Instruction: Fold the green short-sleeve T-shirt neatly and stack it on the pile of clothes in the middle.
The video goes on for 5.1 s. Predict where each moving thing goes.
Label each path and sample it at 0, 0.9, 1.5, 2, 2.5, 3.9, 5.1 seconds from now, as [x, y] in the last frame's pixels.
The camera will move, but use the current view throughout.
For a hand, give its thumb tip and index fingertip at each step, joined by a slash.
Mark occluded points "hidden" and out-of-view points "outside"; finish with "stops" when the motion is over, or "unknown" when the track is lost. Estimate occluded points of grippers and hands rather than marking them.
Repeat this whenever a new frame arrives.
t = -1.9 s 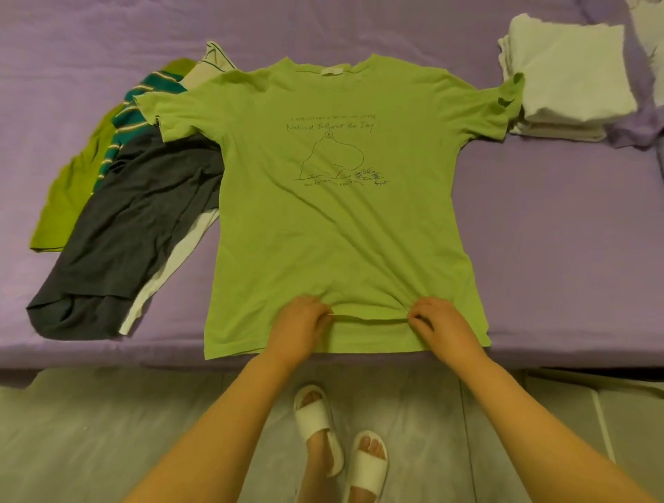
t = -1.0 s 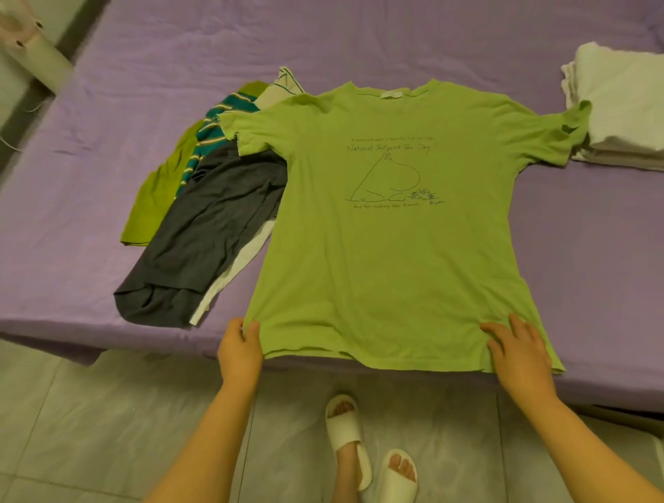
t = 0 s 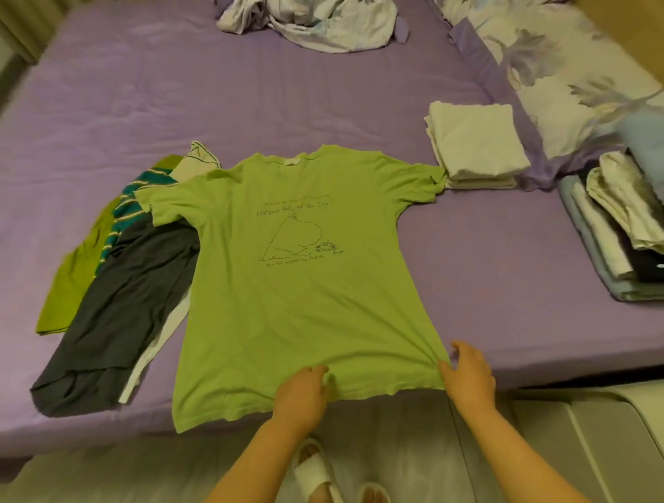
green short-sleeve T-shirt: [303, 278] [297, 246] [310, 215] [316, 207] [316, 208] [306, 232] [319, 227]
left hand: [326, 380]/[327, 363] [350, 233]/[353, 227] [370, 153]/[370, 153] [373, 168]/[378, 150] [393, 203]/[377, 204] [240, 204]/[230, 197] [210, 149]/[220, 158]
right hand: [441, 364]/[453, 346] [402, 212]/[405, 207] [421, 153]/[420, 156] [415, 161]/[425, 151] [434, 174]/[431, 146] [300, 194]/[309, 177] [230, 147]/[212, 161]

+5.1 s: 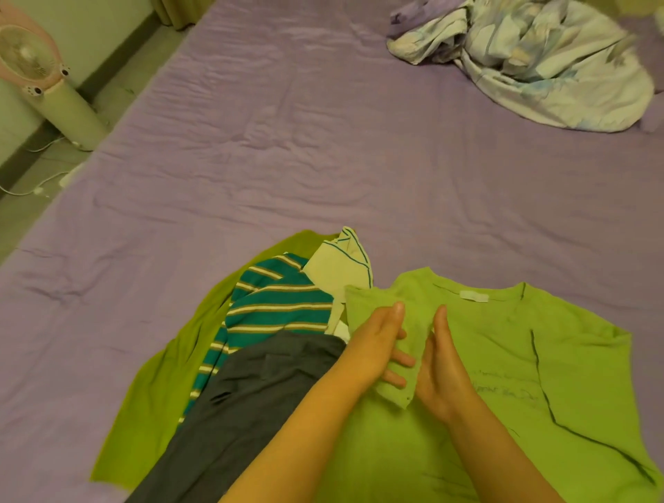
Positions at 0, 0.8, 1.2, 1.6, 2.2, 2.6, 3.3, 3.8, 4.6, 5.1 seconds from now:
green short-sleeve T-shirt: [498, 425] [488, 438] [488, 438] [488, 438] [488, 438] [477, 445] [497, 472] [476, 436] [446, 396] [438, 389]
left hand: [401, 305]/[407, 314] [388, 367]/[383, 318] [370, 413]/[369, 385] [378, 411]/[374, 392] outside/[340, 463] outside outside outside [375, 302]/[381, 305] [467, 331]/[474, 306]
right hand: [432, 309]/[388, 308] [430, 360]/[449, 316] [412, 372]/[411, 346] [383, 375]/[387, 338] outside/[426, 464] outside outside outside [544, 343]/[560, 359] [518, 320]/[520, 308]

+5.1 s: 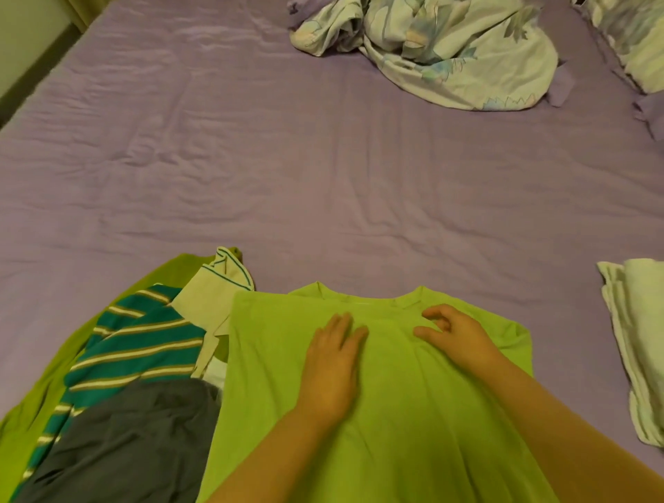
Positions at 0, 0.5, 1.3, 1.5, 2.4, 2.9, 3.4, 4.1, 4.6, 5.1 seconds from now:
green short-sleeve T-shirt: [379, 399] [356, 409] [352, 403] [356, 402] [381, 407] [375, 418] [387, 417] [418, 413] [402, 410] [392, 418]
left hand: [355, 352]/[363, 321] [422, 355]/[403, 314] [477, 434]/[447, 411] [483, 485]/[448, 462] outside [496, 463]/[490, 421] [512, 344]/[505, 320] [514, 350]/[505, 349] [460, 314]/[456, 301] [426, 388]/[406, 356]
right hand: [414, 330]/[419, 316] [505, 383]/[494, 378] [531, 458]/[535, 460] [542, 482]/[552, 488] outside [577, 436]/[570, 427] [541, 350]/[540, 349] [562, 348]/[574, 349] [571, 341]/[571, 326] [485, 381]/[486, 358]

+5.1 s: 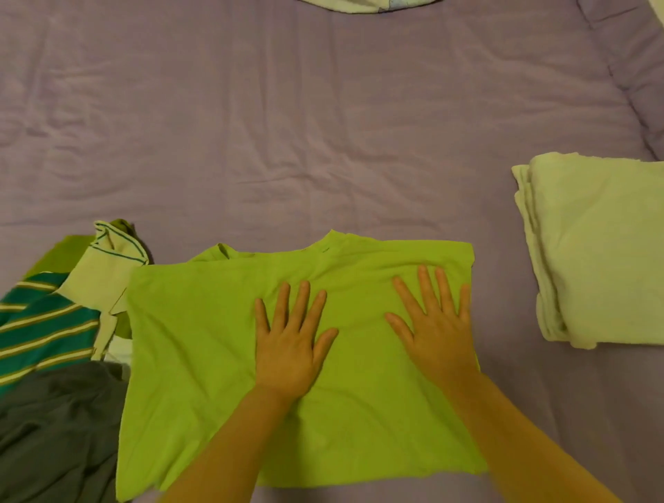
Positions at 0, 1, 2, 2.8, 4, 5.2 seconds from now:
green short-sleeve T-shirt: [301, 363] [294, 375] [253, 405] [391, 354] [377, 445] [369, 389]
left hand: [331, 328]/[318, 300] [138, 455]/[129, 463] outside/[156, 502] outside/[487, 456] [283, 467]/[296, 465] [344, 388]/[311, 349]
right hand: [389, 311]/[399, 288] [168, 382]/[181, 343] [194, 300]/[199, 273] [466, 284]/[467, 259] [473, 498]/[459, 470] [374, 366]/[389, 319]

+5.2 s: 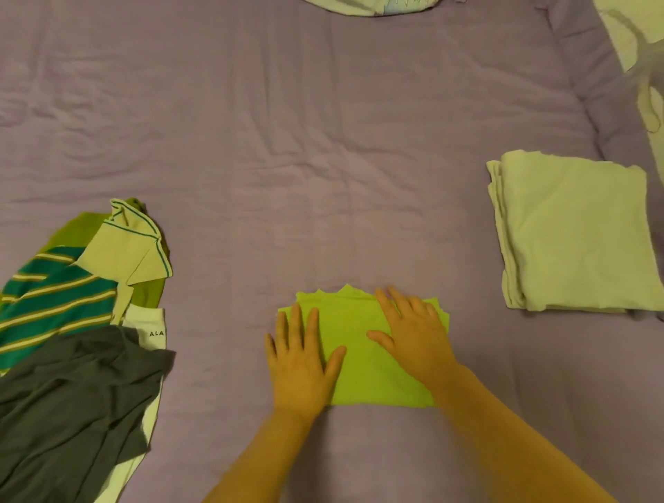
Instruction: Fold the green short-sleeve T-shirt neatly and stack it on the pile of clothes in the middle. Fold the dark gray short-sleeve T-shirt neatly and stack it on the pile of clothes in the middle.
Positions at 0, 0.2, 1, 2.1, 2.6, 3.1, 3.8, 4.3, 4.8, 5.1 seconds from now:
green short-sleeve T-shirt: [363, 347] [364, 354] [599, 265] [593, 220] stops
dark gray short-sleeve T-shirt: [73, 415] [73, 415] [73, 415] [73, 415] [73, 415] [73, 415] [73, 415] [73, 415] [110, 421] outside
left hand: [342, 346]/[312, 315] [312, 358]/[280, 356] [547, 242]/[534, 214] [518, 301]/[492, 278] [337, 442]/[318, 412] outside outside outside [27, 368]/[36, 365] outside
right hand: [367, 329]/[381, 291] [367, 331]/[372, 294] [651, 256]/outside [558, 300]/[556, 272] [391, 440]/[387, 393] outside outside [54, 432]/[90, 412] [87, 392]/[105, 394] outside

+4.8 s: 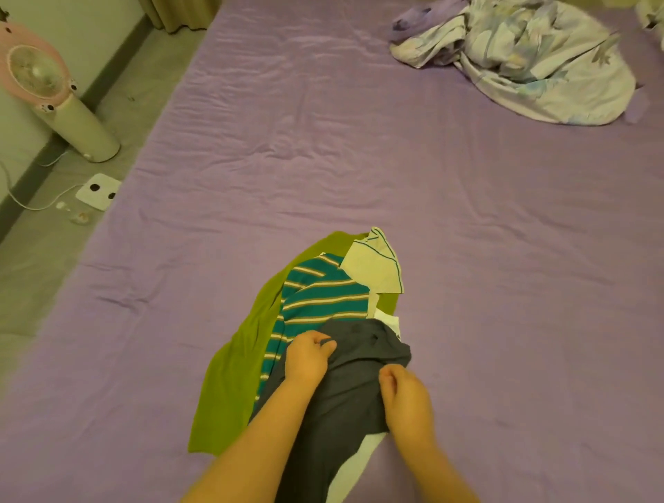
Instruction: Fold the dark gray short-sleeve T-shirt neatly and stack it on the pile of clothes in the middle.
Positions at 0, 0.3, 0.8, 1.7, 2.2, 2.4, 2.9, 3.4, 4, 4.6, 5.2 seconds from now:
dark gray short-sleeve T-shirt: [337, 399] [318, 401] [478, 211] hidden hidden hidden hidden hidden hidden hidden hidden
left hand: [331, 339]/[329, 338] [273, 257]/[273, 256] unknown
right hand: [385, 367]/[383, 373] [436, 361]/[425, 360] outside unknown

